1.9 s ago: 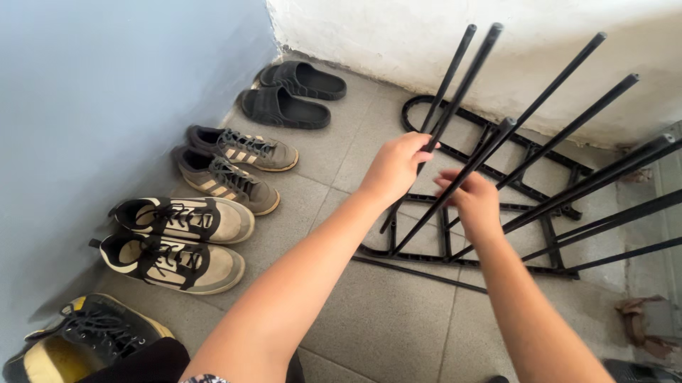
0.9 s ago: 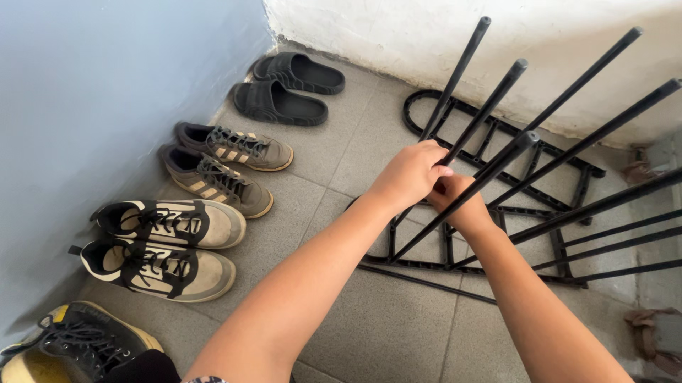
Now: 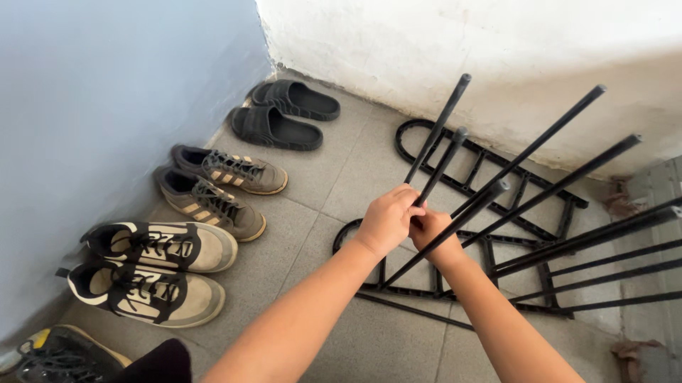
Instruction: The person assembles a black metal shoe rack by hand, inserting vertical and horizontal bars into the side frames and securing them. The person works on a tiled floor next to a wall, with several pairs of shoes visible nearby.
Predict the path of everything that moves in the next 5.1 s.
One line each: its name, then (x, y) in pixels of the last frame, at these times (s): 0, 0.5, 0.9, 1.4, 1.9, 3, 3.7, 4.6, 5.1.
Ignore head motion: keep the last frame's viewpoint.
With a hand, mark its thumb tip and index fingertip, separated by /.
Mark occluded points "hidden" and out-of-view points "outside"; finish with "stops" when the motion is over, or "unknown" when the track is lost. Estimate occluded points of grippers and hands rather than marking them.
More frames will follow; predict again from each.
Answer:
black rack side frame with inserted rods: (458, 268) (458, 268) (458, 268) (460, 270) (436, 256) (439, 235) (435, 240) (403, 222) (410, 217)
black metal rod: (432, 183) (438, 179) (378, 91) stops
left hand: (422, 209)/(419, 205) (426, 205)/(426, 198) (373, 264)/(374, 250) (392, 303)/(378, 297) (381, 286)/(355, 282) (506, 260)/(506, 252) (507, 247)/(514, 244) (404, 294)/(402, 288) (511, 275)/(507, 267)
right hand: (409, 221)/(412, 221) (413, 240)/(414, 234) (460, 323)/(462, 319) (472, 318)/(467, 300) (446, 300)/(440, 291) (544, 308)/(544, 312) (489, 275)/(496, 266) (446, 289)/(451, 291) (514, 280)/(512, 283)

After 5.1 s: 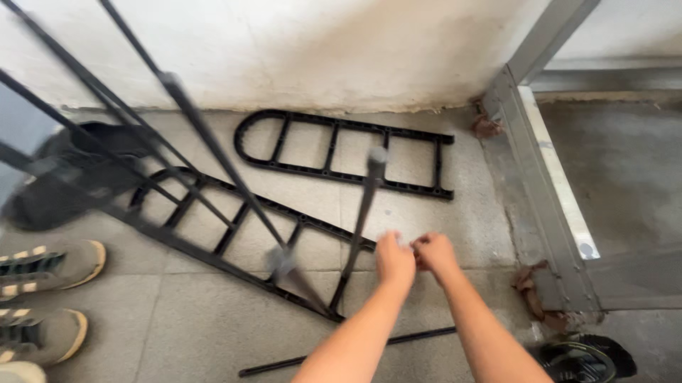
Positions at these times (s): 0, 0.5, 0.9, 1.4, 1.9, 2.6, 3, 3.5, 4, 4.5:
black arched rack side frame: (346, 152) (346, 152) (358, 169) (407, 189) (451, 101) outside outside outside outside outside
left hand: (403, 244)/(398, 236) (392, 222)/(382, 213) (402, 225)/(385, 220) (420, 239)/(416, 232) (449, 236)/(445, 213) outside outside (23, 132)/outside (203, 212)/(210, 214) (183, 219)/(170, 204)
right hand: (414, 244)/(414, 246) (432, 207)/(439, 184) (428, 234)/(430, 221) (463, 207)/(481, 195) (542, 148)/(547, 152) outside outside outside (134, 6)/outside (228, 40)/outside

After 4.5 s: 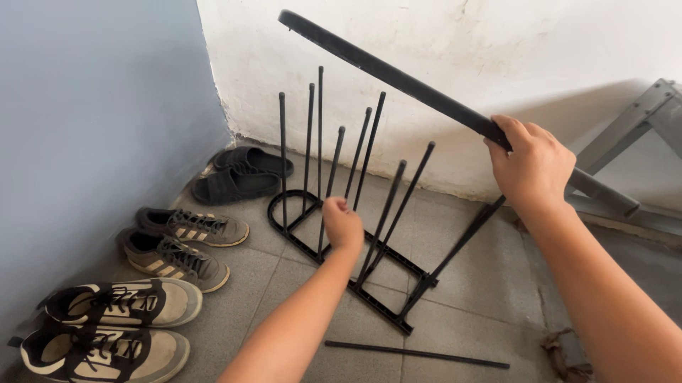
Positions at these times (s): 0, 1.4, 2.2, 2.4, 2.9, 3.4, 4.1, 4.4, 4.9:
black rack side frame with inserted rods: (357, 250) (342, 243) (337, 175) (344, 166) (358, 180) (359, 192) (357, 194) (350, 194) (348, 201)
black arched rack side frame: (458, 112) (496, 127) (560, 175) (560, 181) (564, 214) (566, 214) (569, 218) (586, 225) (574, 218)
left hand: (348, 212)/(343, 202) (321, 264)/(316, 261) (295, 210)/(290, 202) (297, 207)/(292, 197) (297, 217)/(294, 203) (297, 222)/(295, 211) (298, 226)/(297, 220) (296, 226)/(295, 222) (290, 229)/(285, 220)
right hand: (488, 139)/(497, 120) (531, 167)/(545, 154) (553, 253)/(564, 244) (534, 271)/(541, 259) (496, 291)/(505, 283) (505, 289)/(512, 278) (512, 286)/(522, 284) (519, 294)/(528, 289) (508, 292)/(516, 286)

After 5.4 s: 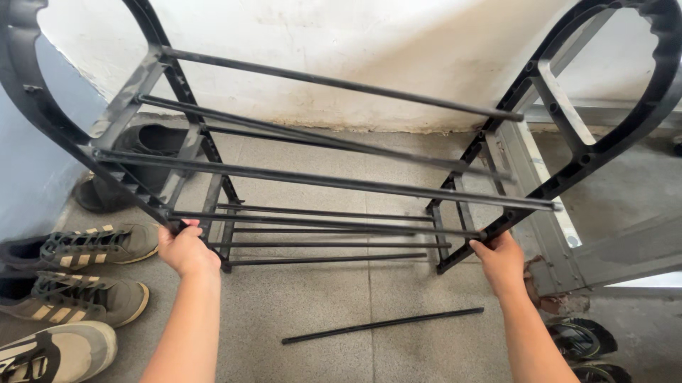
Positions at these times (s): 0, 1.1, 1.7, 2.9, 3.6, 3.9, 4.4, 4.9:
black rack side frame with inserted rods: (272, 170) (275, 148) (280, 154) stops
black arched rack side frame: (538, 144) (537, 142) (530, 143) (524, 143) (546, 143) (544, 146) (549, 134) (553, 129)
left hand: (200, 229)/(183, 220) (205, 220)/(190, 209) (212, 221)/(199, 212) (205, 210)/(156, 194) (484, 91)/(493, 80) (479, 84)/(482, 89) (468, 79)/(479, 84) (463, 57)/(469, 61)
right hand: (472, 242)/(479, 233) (471, 243)/(479, 233) (469, 243)/(477, 234) (505, 198)/(508, 193) (531, 190)/(568, 143) (546, 187)/(573, 123) (596, 119)/(596, 120) (585, 125)/(589, 121)

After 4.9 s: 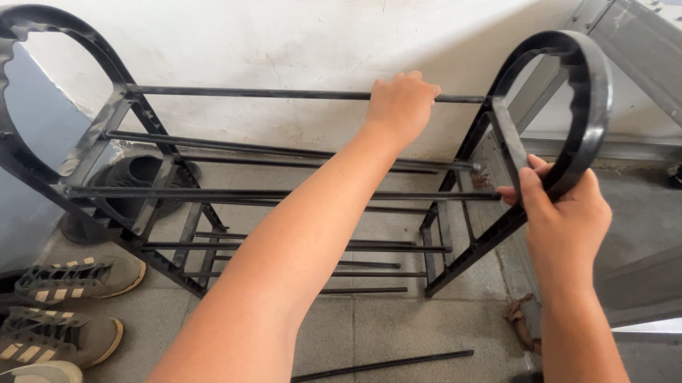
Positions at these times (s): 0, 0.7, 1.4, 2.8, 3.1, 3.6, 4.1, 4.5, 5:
black arched rack side frame: (501, 170) (496, 170) (497, 168) (497, 165) (494, 164) (495, 164) (496, 162) (494, 163) (482, 173)
black metal rod: (288, 151) (288, 151) (301, 139) stops
left hand: (424, 98)/(431, 102) (440, 102)/(441, 107) (466, 152)/(483, 146) (476, 203)/(482, 193) (478, 200)/(490, 191) (491, 196)/(507, 192) (490, 200)/(512, 191) (424, 127)/(430, 112) (196, 122)/(167, 97)
right hand: (529, 167)/(534, 163) (527, 171)/(532, 166) (528, 169)/(536, 165) (517, 198)/(528, 165) (507, 206)/(519, 166) (509, 206)/(522, 170) (504, 203)/(519, 165) (531, 195)/(524, 156) (522, 144)/(508, 143)

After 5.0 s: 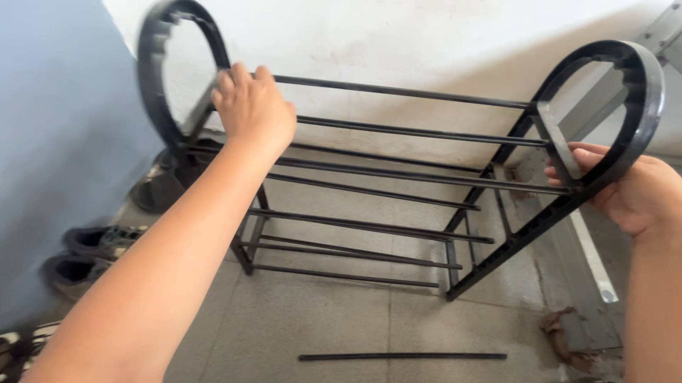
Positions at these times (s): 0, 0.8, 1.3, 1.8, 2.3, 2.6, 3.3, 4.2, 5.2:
black rack side frame with inserted rods: (309, 186) (319, 184) (324, 177) (324, 173) (331, 171) (331, 177) (316, 182) (315, 177) (327, 184)
black arched rack side frame: (538, 176) (542, 173) (539, 170) (535, 165) (543, 161) (540, 168) (537, 170) (539, 170) (537, 184)
left hand: (282, 106)/(260, 82) (256, 91)/(235, 99) (251, 90)/(227, 95) (252, 97)/(226, 103) (252, 94)/(235, 92) (251, 81)/(248, 72) (205, 93)/(219, 99) (226, 95)/(226, 80) (400, 209)/(405, 206)
right hand: (584, 149)/(567, 148) (579, 144)/(567, 145) (573, 146)/(562, 148) (565, 146)/(553, 151) (605, 136)/(568, 146) (585, 147)/(571, 146) (574, 142)/(560, 152) (561, 125)/(562, 122) (511, 250)/(510, 235)

